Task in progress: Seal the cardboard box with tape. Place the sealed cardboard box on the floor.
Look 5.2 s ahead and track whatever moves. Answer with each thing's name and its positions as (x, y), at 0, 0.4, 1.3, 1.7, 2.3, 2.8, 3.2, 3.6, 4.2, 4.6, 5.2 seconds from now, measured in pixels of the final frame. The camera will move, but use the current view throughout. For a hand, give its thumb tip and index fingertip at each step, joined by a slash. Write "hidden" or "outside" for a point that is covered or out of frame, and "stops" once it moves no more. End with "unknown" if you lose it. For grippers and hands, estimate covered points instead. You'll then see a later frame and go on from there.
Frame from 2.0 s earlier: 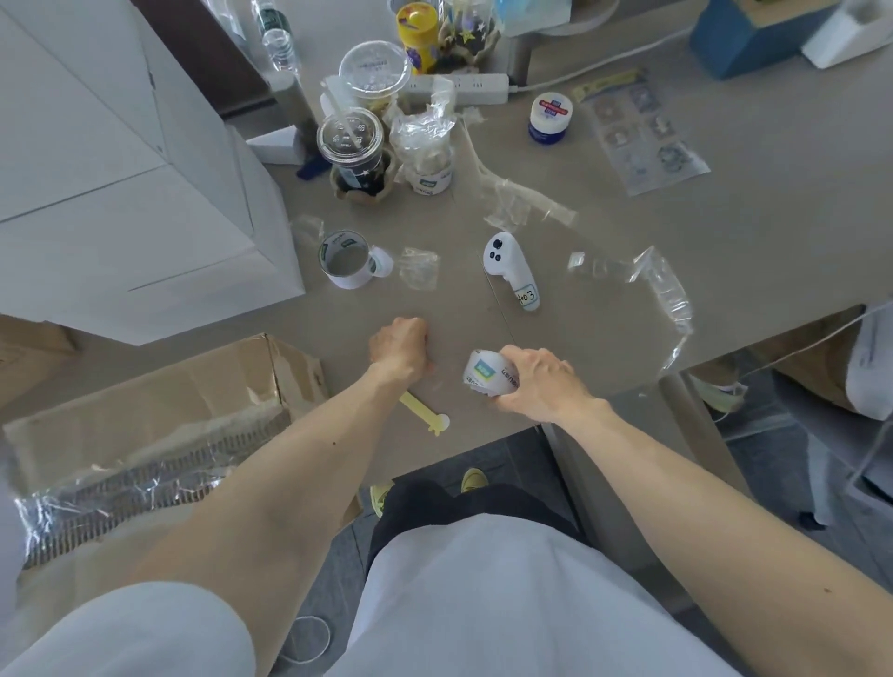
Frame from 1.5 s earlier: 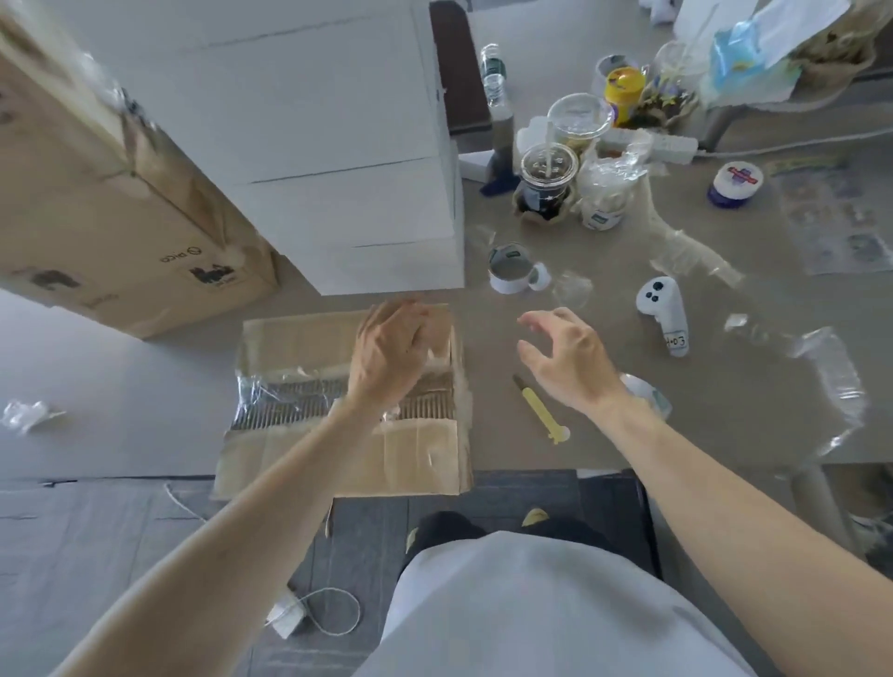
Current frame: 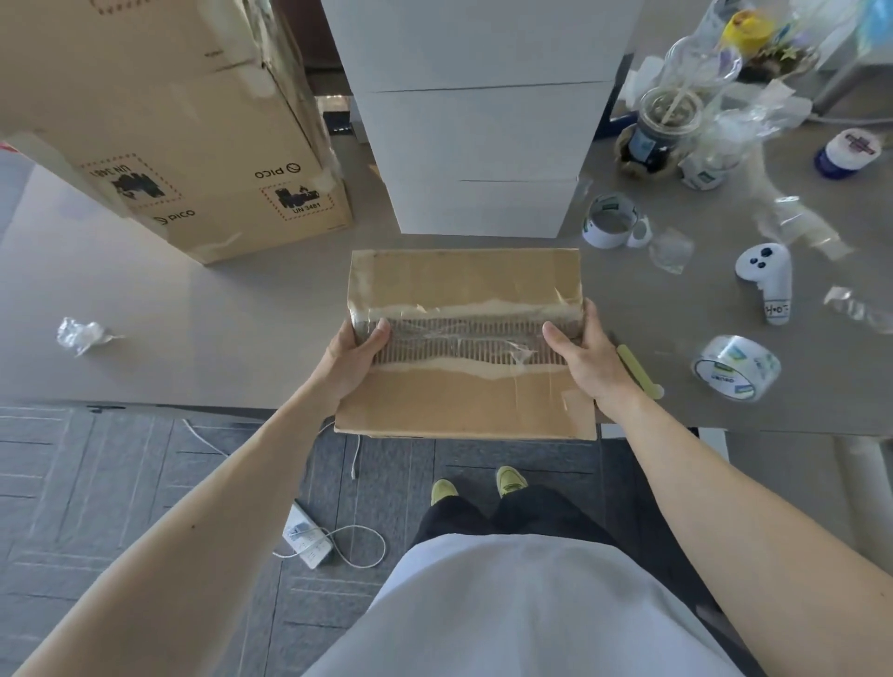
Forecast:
cardboard box with torn, taped seam: (466, 343) (468, 345) (359, 383) (136, 495) outside outside outside outside outside (77, 249) (194, 283)
left hand: (390, 319)/(386, 325) (396, 327)/(355, 277) (323, 432)/(267, 377) (61, 596)/outside outside outside outside outside outside outside (123, 266)/(126, 242)
right hand: (543, 331)/(558, 314) (536, 334)/(583, 271) (405, 391)/(402, 309) (147, 505)/(129, 403) outside outside outside outside outside (5, 219)/(38, 192) (153, 268)/(175, 248)

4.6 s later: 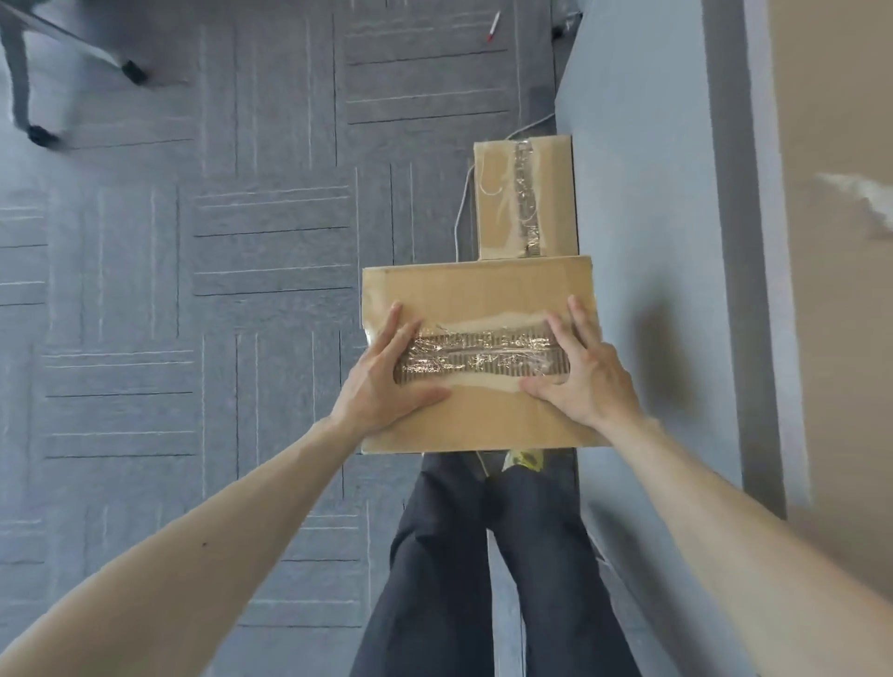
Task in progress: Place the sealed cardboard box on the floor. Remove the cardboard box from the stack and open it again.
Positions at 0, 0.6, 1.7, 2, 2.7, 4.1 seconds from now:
cardboard box with torn, taped seam: (481, 355) (503, 331) (502, 331) (502, 331) (502, 331) hidden
left hand: (450, 391)/(419, 315) (484, 346)/(466, 302) (481, 328)/(471, 282) (532, 293)/(528, 216) outside unknown
right hand: (518, 379)/(548, 307) (524, 344)/(543, 304) (515, 321)/(532, 291) (575, 304)/(612, 254) unknown

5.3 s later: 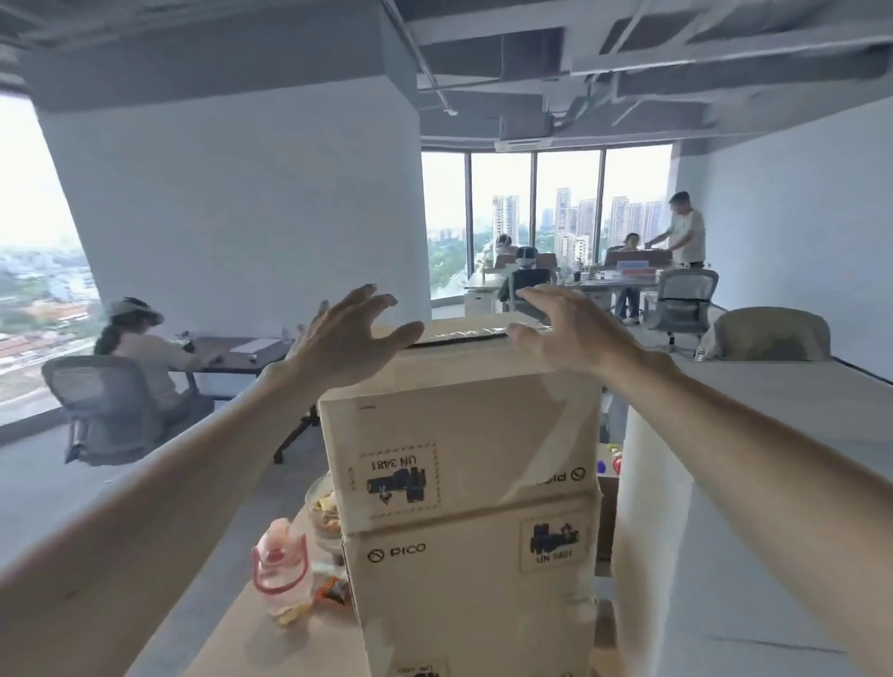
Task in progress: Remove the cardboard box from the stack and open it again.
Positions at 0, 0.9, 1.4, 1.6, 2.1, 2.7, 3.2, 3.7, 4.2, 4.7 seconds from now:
PICO cardboard box: (458, 426) (458, 398) (465, 435) (416, 607) outside outside outside outside outside outside
left hand: (421, 322)/(397, 295) (422, 345)/(385, 321) (390, 396)/(320, 317) (319, 569)/(208, 434) outside outside outside outside outside outside/(626, 669)
right hand: (507, 325)/(522, 284) (498, 341)/(511, 311) (524, 387)/(534, 301) (501, 516)/(506, 386) outside outside outside outside outside outside

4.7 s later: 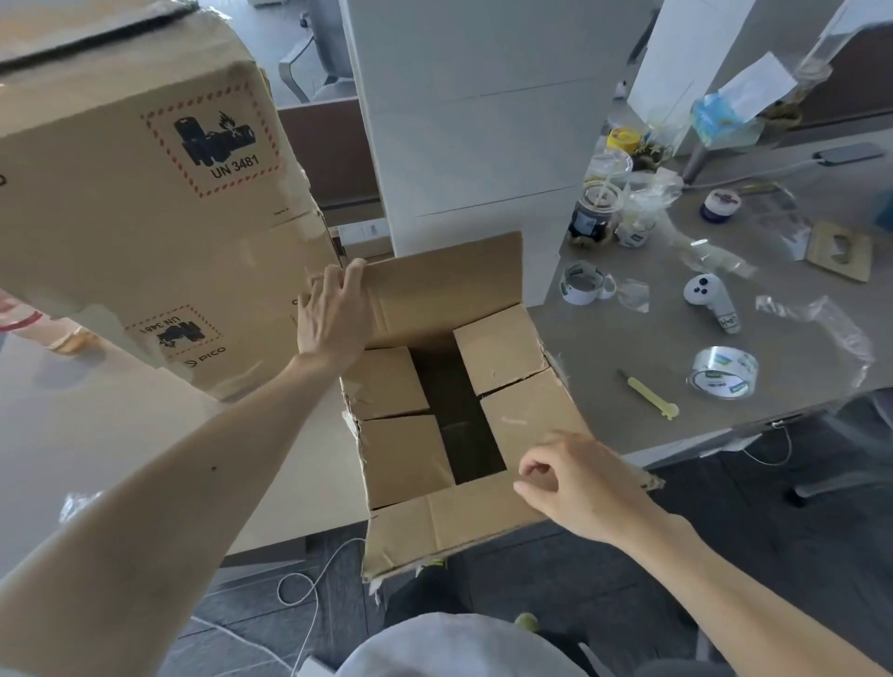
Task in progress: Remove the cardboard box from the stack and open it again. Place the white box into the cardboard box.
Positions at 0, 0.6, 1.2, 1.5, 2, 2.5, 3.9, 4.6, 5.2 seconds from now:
PICO cardboard box: (460, 416) (461, 427) (465, 424) (470, 422) (469, 423) (453, 462) (394, 439) (421, 273) (421, 273)
white box: (500, 45) (500, 45) (500, 45) (500, 45) (500, 45) (500, 45) (500, 45) (500, 45) outside
left hand: (361, 302)/(358, 263) (441, 411)/(424, 369) (442, 399)/(428, 395) (355, 400)/(385, 341) (380, 418)/(348, 335) (341, 426)/(317, 365) (267, 378)/(254, 365) outside outside
right hand: (512, 478)/(518, 474) (476, 433)/(472, 402) (500, 395)/(491, 374) (584, 338)/(573, 319) (534, 393)/(554, 346) (533, 409)/(528, 365) (452, 348)/(446, 311) outside outside

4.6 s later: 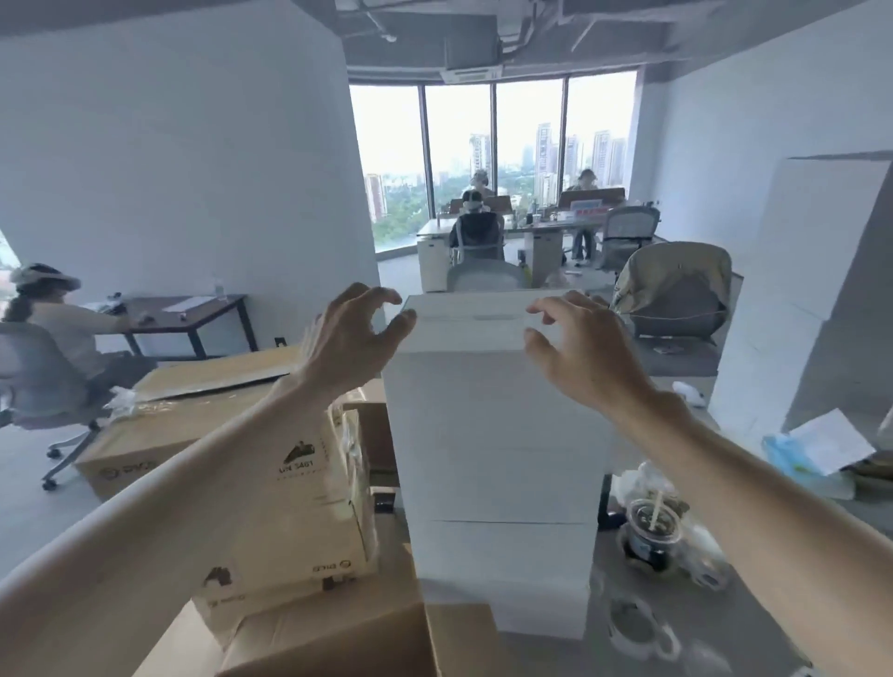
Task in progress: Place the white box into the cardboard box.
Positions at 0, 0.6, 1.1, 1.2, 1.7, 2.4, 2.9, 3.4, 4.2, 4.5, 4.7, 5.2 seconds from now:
PICO cardboard box: (363, 642) (363, 642) (363, 642) (363, 642) (363, 642) (363, 642) (363, 642) (363, 642) outside outside outside outside
white box: (491, 363) (499, 355) (501, 338) (497, 329) (375, 365) outside outside outside outside stops
left hand: (412, 307)/(402, 301) (470, 314)/(445, 298) (472, 307)/(444, 282) (472, 299)/(437, 272) (332, 326)/(275, 269) outside/(70, 597) outside/(244, 649) outside outside outside outside outside
right hand: (529, 326)/(530, 306) (524, 313)/(548, 296) (523, 307)/(547, 270) (520, 301)/(545, 261) (405, 322)/(432, 258) (234, 640)/(280, 527) outside/(380, 613) outside/(389, 671) (483, 669)/(509, 659) (498, 652)/(508, 638) (456, 635)/(451, 626) outside

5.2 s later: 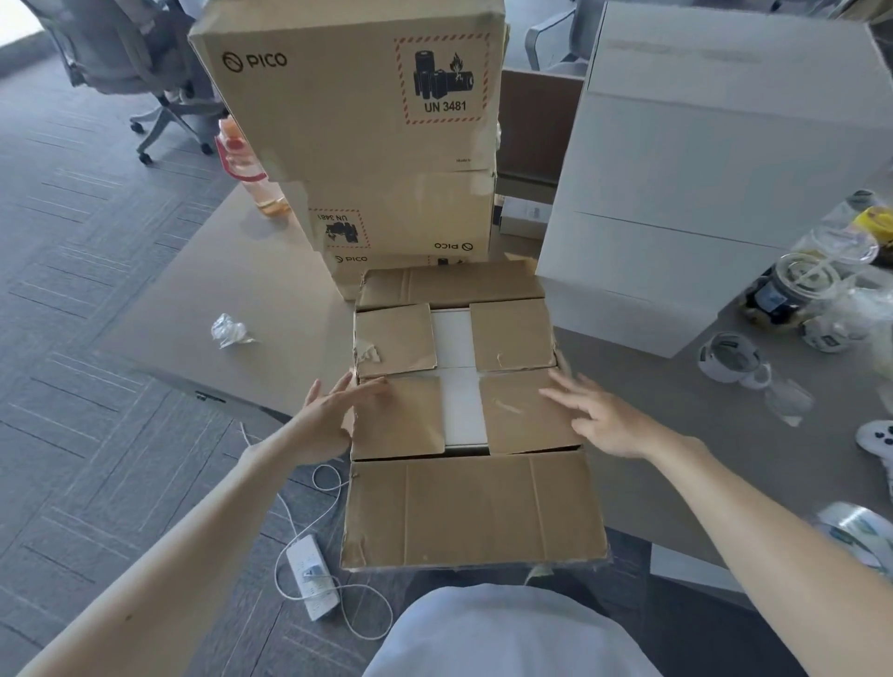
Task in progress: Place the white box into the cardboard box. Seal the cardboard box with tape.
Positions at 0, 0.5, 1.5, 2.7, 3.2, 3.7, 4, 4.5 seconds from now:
clear packing tape roll: (857, 533) (857, 533) (857, 533) (857, 533) (857, 533) (869, 559) outside (888, 463)
PICO cardboard box: (463, 412) (459, 375) (441, 383) (624, 434) (651, 426) (641, 428) (637, 430) (631, 434)
left hand: (334, 439)/(389, 385) (375, 442)/(375, 376) (319, 307)/(358, 314) (572, 372)/(564, 348) (735, 463)/(703, 394) (726, 463)/(698, 391) (729, 462)/(699, 393) (783, 406)/(783, 433)
right hand: (574, 422)/(537, 391) (562, 421)/(558, 379) (525, 403)/(566, 386) (714, 463)/(734, 466) (851, 473)/(865, 478) (826, 517)/(850, 535) (870, 496)/(859, 507) (856, 436)/(821, 422)

